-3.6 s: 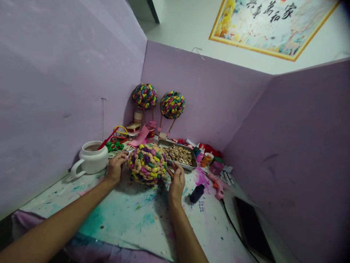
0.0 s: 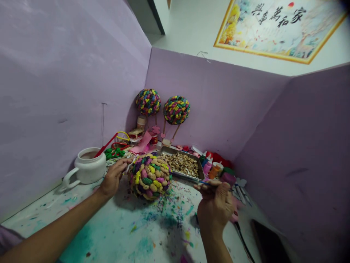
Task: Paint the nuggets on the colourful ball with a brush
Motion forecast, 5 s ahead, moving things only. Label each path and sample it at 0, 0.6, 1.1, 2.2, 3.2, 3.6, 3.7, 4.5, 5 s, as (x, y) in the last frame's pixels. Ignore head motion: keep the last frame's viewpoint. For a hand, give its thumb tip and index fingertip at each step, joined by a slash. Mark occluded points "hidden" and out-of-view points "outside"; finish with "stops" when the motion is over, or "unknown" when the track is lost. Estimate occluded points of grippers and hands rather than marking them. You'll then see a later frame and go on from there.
thin blue paintbrush: (197, 182) (190, 186) (189, 186) (192, 184) stops
right hand: (227, 183)/(212, 185) (210, 188)/(196, 187) (209, 187)/(196, 189) (208, 186)/(196, 187) (208, 186)/(196, 186) (209, 186)/(196, 186) (209, 186)/(195, 187) (210, 187)/(197, 187) (211, 188)/(198, 188)

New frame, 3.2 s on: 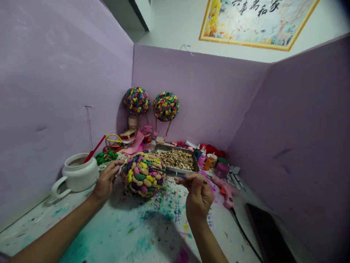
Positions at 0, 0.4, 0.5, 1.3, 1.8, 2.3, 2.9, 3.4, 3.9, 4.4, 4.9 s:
thin blue paintbrush: (183, 177) (183, 177) (183, 177) (186, 179) (185, 178) (184, 177) (185, 178) (185, 180) (183, 183) (183, 187) (180, 188)
crumpled white tissue: (121, 162) (122, 163) (122, 163) (122, 164) (123, 164) (124, 166) stops
left hand: (121, 166)/(124, 163) (122, 166)/(124, 163) (122, 166)/(124, 163) (122, 166)/(124, 163) (122, 167)/(125, 163) (123, 169)/(126, 164) (124, 170)/(127, 165) (126, 174)/(128, 167) stops
right hand: (198, 177)/(187, 179) (199, 177)/(188, 179) (198, 177)/(187, 180) (200, 178)/(188, 180) (201, 178)/(190, 180) (201, 179)/(191, 180) (202, 180)/(192, 181) (201, 186)/(189, 185) (195, 188)/(186, 188) (199, 197)/(188, 192) (194, 201)/(184, 196)

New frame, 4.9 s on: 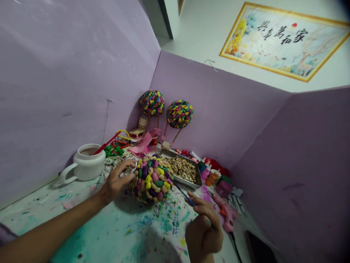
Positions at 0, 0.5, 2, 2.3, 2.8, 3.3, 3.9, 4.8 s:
thin blue paintbrush: (189, 200) (188, 199) (191, 199) (194, 197) (196, 194) (195, 196) (198, 194) (202, 197)
right hand: (203, 217)/(193, 210) (201, 217)/(192, 210) (203, 213)/(193, 209) (207, 208)/(196, 204) (212, 204)/(201, 201) (208, 203)/(198, 202) (210, 202)/(198, 201) (216, 205)/(205, 203)

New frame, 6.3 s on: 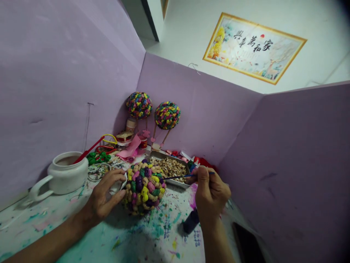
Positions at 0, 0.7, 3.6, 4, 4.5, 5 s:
colourful nugget-covered ball: (143, 188) (143, 189) (132, 176) (136, 176) (135, 183) (133, 187)
thin blue paintbrush: (187, 176) (183, 178) (162, 178) (168, 175) stops
crumpled white tissue: (120, 183) (120, 183) (109, 164) (112, 165) stops
left hand: (122, 188)/(125, 182) (122, 188)/(125, 183) (110, 166)/(113, 161) (112, 169)/(117, 163) (110, 168)/(111, 167) (112, 167)/(112, 166)
right hand: (200, 167)/(192, 177) (194, 169)/(188, 179) (170, 185)/(165, 177) (176, 187)/(170, 178) stops

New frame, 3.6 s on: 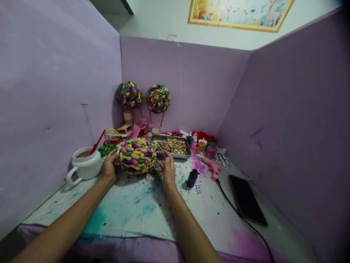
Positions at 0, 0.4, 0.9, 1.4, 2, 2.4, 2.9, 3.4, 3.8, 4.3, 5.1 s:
colourful nugget-covered ball: (137, 156) (140, 155) (140, 161) (139, 163) (145, 164) stops
thin blue paintbrush: (162, 153) (166, 150) (165, 149) (166, 148) (182, 158) (169, 169) (173, 168) (170, 167) (172, 164) (171, 163) (176, 162)
crumpled white tissue: (116, 152) (118, 151) (119, 152) (118, 152) (126, 154) stops
left hand: (118, 153)/(119, 149) (120, 154)/(122, 149) (118, 154)/(118, 154) (119, 153)/(119, 152) (130, 157)/(129, 152) stops
right hand: (169, 156)/(165, 152) (173, 156)/(168, 151) (174, 156)/(170, 151) (174, 157)/(171, 152) (198, 158)/(188, 157) (188, 166)/(178, 169) (191, 162)/(182, 168) (189, 161)/(181, 167) (185, 156)/(181, 163) (180, 153)/(179, 161) (190, 153)/(186, 161)

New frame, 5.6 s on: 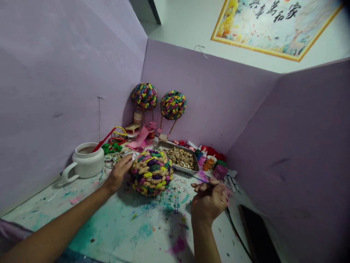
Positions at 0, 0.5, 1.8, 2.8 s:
thin blue paintbrush: (201, 180) (189, 169) (183, 163) (179, 167)
crumpled white tissue: (133, 157) (132, 156) (129, 164) (130, 160)
left hand: (133, 160)/(137, 156) (132, 159)/(134, 156) (126, 164)/(126, 166) (128, 168)/(131, 168)
right hand: (224, 181)/(211, 184) (195, 172)/(189, 170) (184, 177)/(180, 170) (185, 176)/(180, 172)

